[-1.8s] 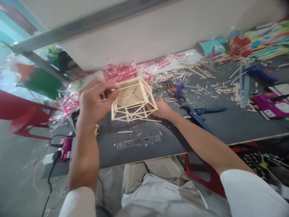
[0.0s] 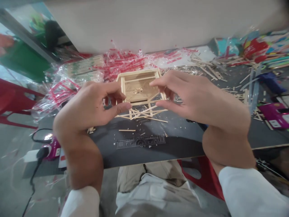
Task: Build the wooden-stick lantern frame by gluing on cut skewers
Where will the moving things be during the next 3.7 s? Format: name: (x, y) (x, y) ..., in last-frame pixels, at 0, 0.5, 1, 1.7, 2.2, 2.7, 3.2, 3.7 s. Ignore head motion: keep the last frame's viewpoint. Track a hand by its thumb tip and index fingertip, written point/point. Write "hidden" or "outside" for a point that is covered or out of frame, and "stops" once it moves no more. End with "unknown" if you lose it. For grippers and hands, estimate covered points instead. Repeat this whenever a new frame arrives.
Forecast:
hexagonal wooden-stick lantern frame: (140, 94) (141, 93) (142, 94) (142, 94) (143, 92) (141, 92) (141, 93) (137, 89)
left hand: (130, 106)/(123, 104) (131, 106)/(125, 106) (131, 107)/(123, 109) (136, 110)/(133, 106) (139, 114)/(135, 111) (139, 114)/(135, 112) (138, 114)/(133, 111) (128, 96)/(128, 87)
right hand: (156, 104)/(150, 91) (153, 104)/(152, 99) (153, 107)/(154, 99) (160, 108)/(155, 95) (157, 109)/(163, 103) (149, 110)/(156, 98) (148, 107)/(149, 95) (150, 94)/(148, 83)

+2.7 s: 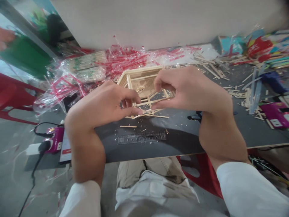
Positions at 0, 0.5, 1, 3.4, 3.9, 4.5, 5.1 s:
hexagonal wooden-stick lantern frame: (143, 89) (143, 90) (139, 86) (133, 81) stops
left hand: (142, 108)/(137, 106) (140, 108)/(135, 106) (131, 90)/(131, 82) unknown
right hand: (151, 104)/(159, 92) (151, 101)/(152, 90) (153, 88)/(151, 78) unknown

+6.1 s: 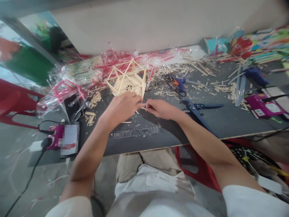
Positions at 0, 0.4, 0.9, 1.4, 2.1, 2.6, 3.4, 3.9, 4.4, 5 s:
long wooden skewer: (144, 108) (144, 104) (143, 101) (146, 99) (149, 100) (146, 96) (149, 101) (152, 99) (145, 104) (144, 105)
left hand: (141, 106)/(139, 104) (134, 111)/(135, 109) (134, 108)/(134, 107) (135, 106)/(137, 105) (138, 106)/(141, 106) (140, 106)/(142, 110) (142, 110)/(143, 115) (140, 107)/(142, 108) (138, 102)/(136, 104) (137, 101)/(135, 104)
right hand: (146, 110)/(149, 111) (149, 104)/(149, 104) (160, 95)/(159, 94) (163, 92)/(160, 90) (148, 99)/(150, 96) (140, 106)/(144, 104) (140, 110)/(143, 107) (144, 103)/(147, 103) (140, 108)/(144, 106) (138, 111)/(144, 111)

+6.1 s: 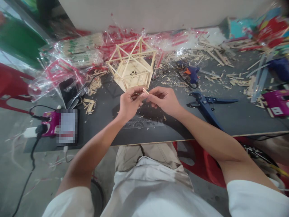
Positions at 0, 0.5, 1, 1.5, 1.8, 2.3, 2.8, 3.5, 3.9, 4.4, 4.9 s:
long wooden skewer: (148, 94) (150, 97) (149, 95) (156, 101) (160, 104) (147, 96) (147, 95) (145, 93) (146, 93) (145, 96) (145, 97)
left hand: (149, 94)/(145, 93) (146, 91)/(145, 93) (148, 92)/(145, 93) (149, 96)/(147, 92) (146, 99)/(149, 98) (144, 95)/(145, 97) (146, 97)/(146, 97) (146, 97)/(144, 100) stops
right hand: (145, 96)/(148, 98) (145, 97)/(148, 100) (145, 97)/(147, 99) (147, 96)/(149, 99) (148, 100)/(151, 105) (147, 96)/(147, 98) (149, 96)/(149, 98) (148, 96)/(148, 98) stops

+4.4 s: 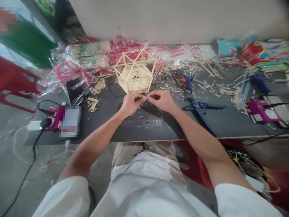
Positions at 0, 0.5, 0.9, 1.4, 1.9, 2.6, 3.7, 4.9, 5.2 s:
blue-handled cutters: (200, 110) (200, 110) (200, 110) (200, 110) (200, 110) (200, 110) (198, 105) (153, 102) (152, 102)
long wooden skewer: (146, 97) (145, 98) (145, 97) (145, 99) (145, 99) (145, 99) (153, 88) (158, 90) (157, 89)
left hand: (146, 99)/(144, 101) (145, 99)/(144, 101) (144, 102)/(143, 101) (144, 102)/(143, 101) (144, 102)/(143, 102) (144, 101)/(143, 103) (140, 91)/(140, 95) (144, 92)/(144, 93) (143, 92)/(143, 93)
right hand: (148, 98)/(147, 100) (146, 100)/(147, 101) (146, 101)/(146, 102) (146, 101)/(146, 101) (146, 101)/(146, 101) (145, 102)/(146, 102) (202, 118)/(203, 119) (149, 109)/(153, 115) (147, 111)/(153, 117)

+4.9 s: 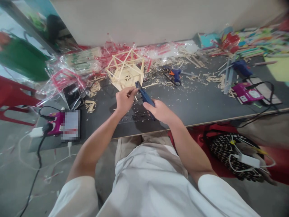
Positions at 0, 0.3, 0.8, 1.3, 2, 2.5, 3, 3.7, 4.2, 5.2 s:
blue-handled cutters: (146, 97) (144, 97) (144, 97) (144, 96) (157, 96) (163, 110) stops
long wooden skewer: (149, 86) (148, 86) (148, 84) (149, 84) hidden hidden hidden (165, 37) (151, 84) (141, 91)
left hand: (136, 89)/(137, 91) (135, 89)/(136, 91) (135, 90)/(137, 92) (136, 90)/(137, 92) (137, 93)/(136, 96) (140, 100)/(139, 102) (131, 93)/(131, 95) (132, 100)/(133, 102) (130, 101)/(131, 104) (136, 93)/(137, 93)
right hand: (142, 104)/(147, 109) (141, 105)/(147, 110) (141, 105)/(146, 111) (142, 103)/(146, 111) (156, 104)/(160, 109) (157, 104)/(164, 99) (148, 68)/(148, 68) (165, 40)/(164, 40) (148, 82)/(151, 84) (138, 93)/(137, 93)

